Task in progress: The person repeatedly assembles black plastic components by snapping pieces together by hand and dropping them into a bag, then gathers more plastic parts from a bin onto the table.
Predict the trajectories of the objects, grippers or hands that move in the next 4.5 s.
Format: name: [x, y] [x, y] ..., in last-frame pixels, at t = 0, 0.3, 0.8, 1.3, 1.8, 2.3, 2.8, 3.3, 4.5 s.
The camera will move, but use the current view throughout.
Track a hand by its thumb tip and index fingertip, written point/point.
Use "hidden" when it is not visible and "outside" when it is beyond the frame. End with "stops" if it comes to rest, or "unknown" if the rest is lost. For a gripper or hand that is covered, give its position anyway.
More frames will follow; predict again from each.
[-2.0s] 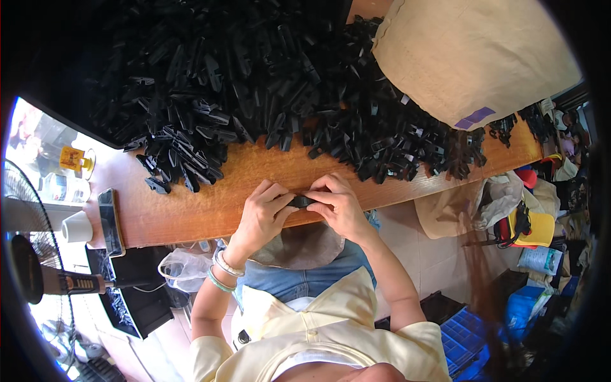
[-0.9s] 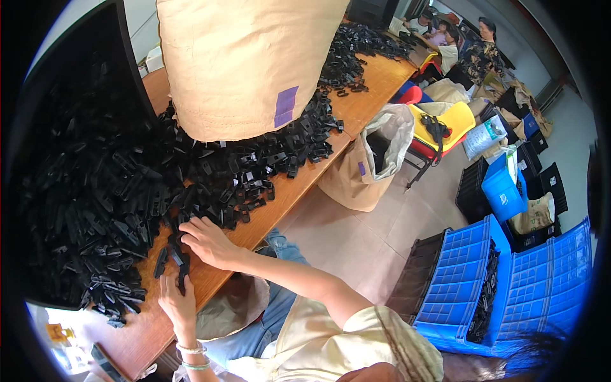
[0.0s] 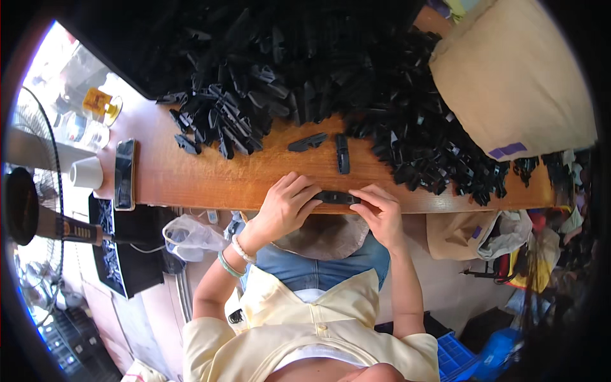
long black plastic shell: [307, 142] [307, 142] [307, 142] [307, 142] [320, 190] [329, 193] [331, 197] hidden hidden
small black plastic insert: hidden hidden hidden hidden [358, 135] [355, 189] [343, 198] hidden hidden
long black plastic shell: [343, 154] [343, 154] [343, 154] [343, 154] [343, 154] [343, 154] [343, 154] [343, 148] [339, 202]
left hand: [314, 201]/[316, 188] [320, 206]/[324, 193] [327, 212]/[321, 195] [320, 183]/[319, 170] [313, 197]/[323, 178] [319, 201]/[320, 186] [323, 205]/[326, 192] [349, 171]/[350, 153] [327, 204]/[331, 193]
right hand: [350, 206]/[350, 192] [342, 208]/[341, 192] [351, 213]/[347, 208] [369, 173]/[363, 165] [351, 144]/[354, 137] [356, 197]/[361, 183] [341, 204]/[341, 191] [406, 178]/[410, 167] [350, 170]/[354, 155]

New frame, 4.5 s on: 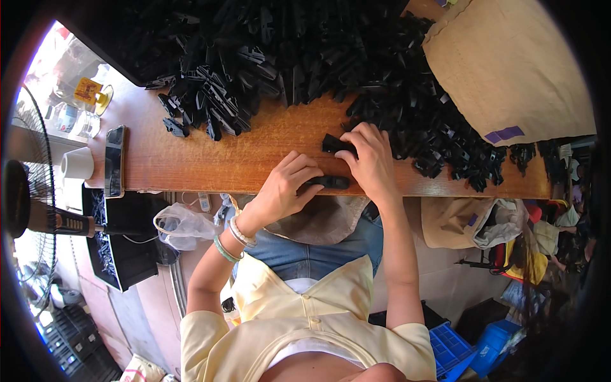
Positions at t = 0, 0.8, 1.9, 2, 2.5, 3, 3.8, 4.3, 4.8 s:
small black plastic insert: [346, 148] [350, 168] [353, 188] [352, 188] hidden hidden hidden hidden hidden
long black plastic shell: hidden hidden hidden hidden hidden hidden [293, 136] [315, 166] [306, 160]
small black plastic insert: hidden hidden [375, 203] [373, 203] [368, 189] [363, 176] [343, 160] [342, 153] [329, 160]
left hand: [317, 187]/[320, 174] [316, 185]/[319, 171] [317, 189]/[323, 175] [316, 189]/[323, 175] [325, 186]/[329, 174] [333, 95]/[332, 89] [280, 155]/[283, 137] [306, 163]/[316, 153] [297, 166]/[297, 152]
right hand: [339, 152]/[344, 136] [353, 177]/[355, 162] [354, 196]/[354, 181] [353, 195]/[353, 180] [344, 194]/[343, 182] [352, 163]/[359, 158] [342, 168]/[345, 149] [341, 162]/[344, 145] [331, 166]/[331, 150]

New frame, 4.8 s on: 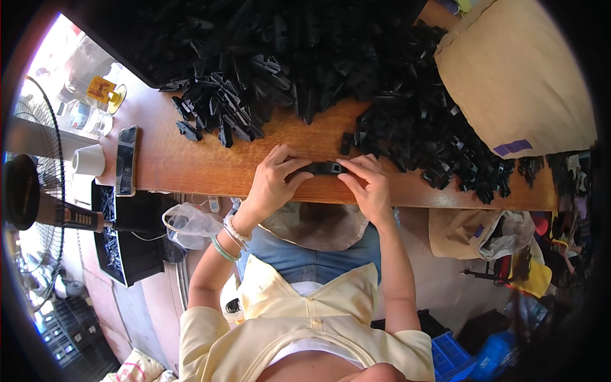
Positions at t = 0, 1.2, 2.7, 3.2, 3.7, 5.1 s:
long black plastic shell: [307, 107] [309, 125] [317, 176] hidden hidden hidden
small black plastic insert: [346, 143] [345, 139] [335, 177] hidden hidden hidden
long black plastic shell: hidden hidden [301, 127] [299, 146] [318, 169] hidden
small black plastic insert: hidden hidden hidden [367, 154] [357, 165] hidden
long black plastic shell: hidden hidden hidden hidden [288, 125] [326, 169]
left hand: [307, 173]/[307, 160] [300, 130]/[291, 128] [312, 183]/[314, 170] [308, 171]/[312, 160] [304, 171]/[302, 157] [320, 170]/[325, 161]
right hand: [341, 174]/[341, 159] [339, 147]/[342, 138] [334, 186]/[332, 169] [359, 157]/[366, 148] [356, 171]/[360, 157] [371, 170]/[375, 163]

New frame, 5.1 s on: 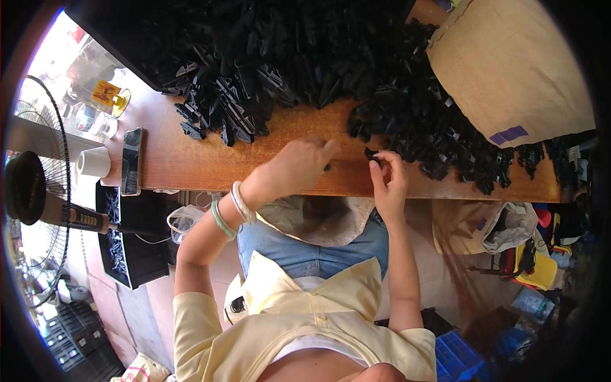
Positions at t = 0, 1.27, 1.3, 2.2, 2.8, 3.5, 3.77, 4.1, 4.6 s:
long black plastic shell: [325, 164] [311, 159] [310, 160] hidden hidden hidden hidden hidden hidden
small black plastic insert: [373, 156] [326, 159] [325, 160] hidden hidden hidden hidden hidden hidden
long black plastic shell: hidden hidden hidden [315, 167] [317, 174] [319, 176] [317, 183] hidden hidden
small black plastic insert: hidden hidden hidden [339, 139] [346, 164] [335, 178] [333, 184] hidden hidden
long black plastic shell: hidden hidden hidden [296, 131] [296, 131] [296, 131] [296, 131] [306, 149] [319, 160]
small black plastic insert: hidden hidden hidden hidden [347, 143] [347, 143] [347, 143] [349, 143] [361, 152]
left hand: [320, 165]/[324, 157] [300, 162]/[302, 151] [301, 163]/[304, 152] [312, 176]/[311, 157] [308, 179]/[307, 166] [309, 182]/[311, 169] [313, 184]/[312, 167] [307, 167]/[302, 157] [319, 181]/[322, 161]
right hand: [369, 163]/[373, 156] [328, 166]/[327, 150] [326, 166]/[324, 151] [338, 137]/[341, 128] [347, 170]/[344, 151] [334, 184]/[332, 170] [335, 191]/[334, 178] [347, 153]/[349, 142] [366, 154]/[361, 139]

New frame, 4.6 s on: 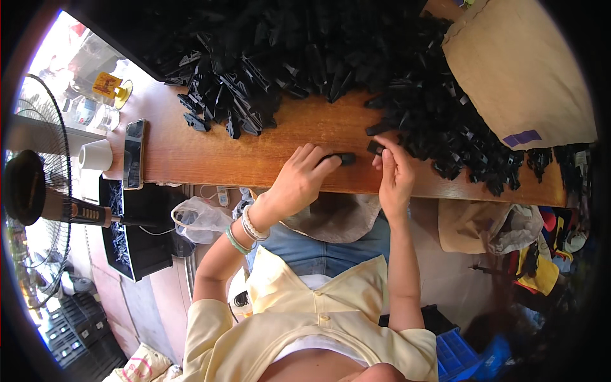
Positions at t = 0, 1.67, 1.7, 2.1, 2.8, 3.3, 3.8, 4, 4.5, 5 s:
small black plastic insert: hidden [377, 152] [377, 153] [359, 176] [355, 166] [353, 167] [346, 169] [342, 170] hidden hidden
left hand: [330, 176]/[335, 156] [318, 174]/[319, 152] [317, 173]/[318, 151] [314, 169]/[316, 156] [315, 170]/[317, 156] [319, 170]/[322, 158] [322, 173]/[326, 159] [319, 171]/[321, 160] [233, 139]/[240, 100] [284, 159]/[291, 131]
right hand: [381, 150]/[377, 135] [373, 155]/[373, 136] [372, 155]/[375, 137] [364, 166]/[362, 153] [346, 176]/[353, 156] [347, 176]/[350, 160] [341, 178]/[343, 161] [339, 183]/[341, 166] [427, 121]/[439, 107] [363, 126]/[380, 107]

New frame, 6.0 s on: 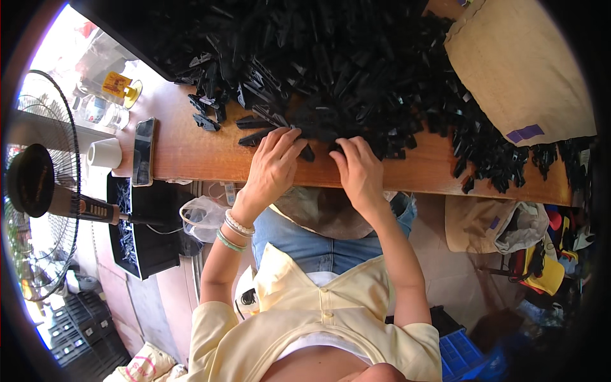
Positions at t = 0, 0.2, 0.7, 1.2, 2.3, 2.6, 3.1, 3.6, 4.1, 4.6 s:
long black plastic shell: [304, 151] [317, 166] [333, 162] [336, 175] hidden hidden hidden hidden hidden hidden
small black plastic insert: [337, 148] [357, 146] [371, 160] [351, 176] hidden hidden hidden hidden hidden hidden
long black plastic shell: hidden hidden [312, 132] [312, 132] [336, 171] [341, 172] hidden hidden hidden hidden
small black plastic insert: hidden hidden hidden [358, 153] [358, 173] [362, 173] hidden hidden hidden hidden
long black plastic shell: hidden hidden hidden hidden [310, 124] [310, 124] [313, 121] [321, 165] [332, 168] [329, 180]
small black plastic insert: hidden hidden hidden hidden hidden hidden hidden [375, 151] [355, 170] [344, 180]
left hand: [295, 155]/[301, 140] [306, 171]/[315, 154] [325, 169]/[326, 155] [327, 180]/[330, 167] [326, 176]/[329, 161] [328, 180]/[331, 164] [320, 140]/[314, 118] [319, 182]/[317, 172] [324, 175]/[323, 161] [324, 182]/[324, 168]
right hand: [330, 153]/[338, 139] [369, 142]/[357, 133] [367, 169]/[370, 141] [350, 183]/[348, 165] [353, 179]/[354, 162] [360, 182]/[361, 166] [360, 175]/[362, 161] [375, 158]/[378, 153] [351, 176]/[349, 160] [348, 184]/[344, 171]

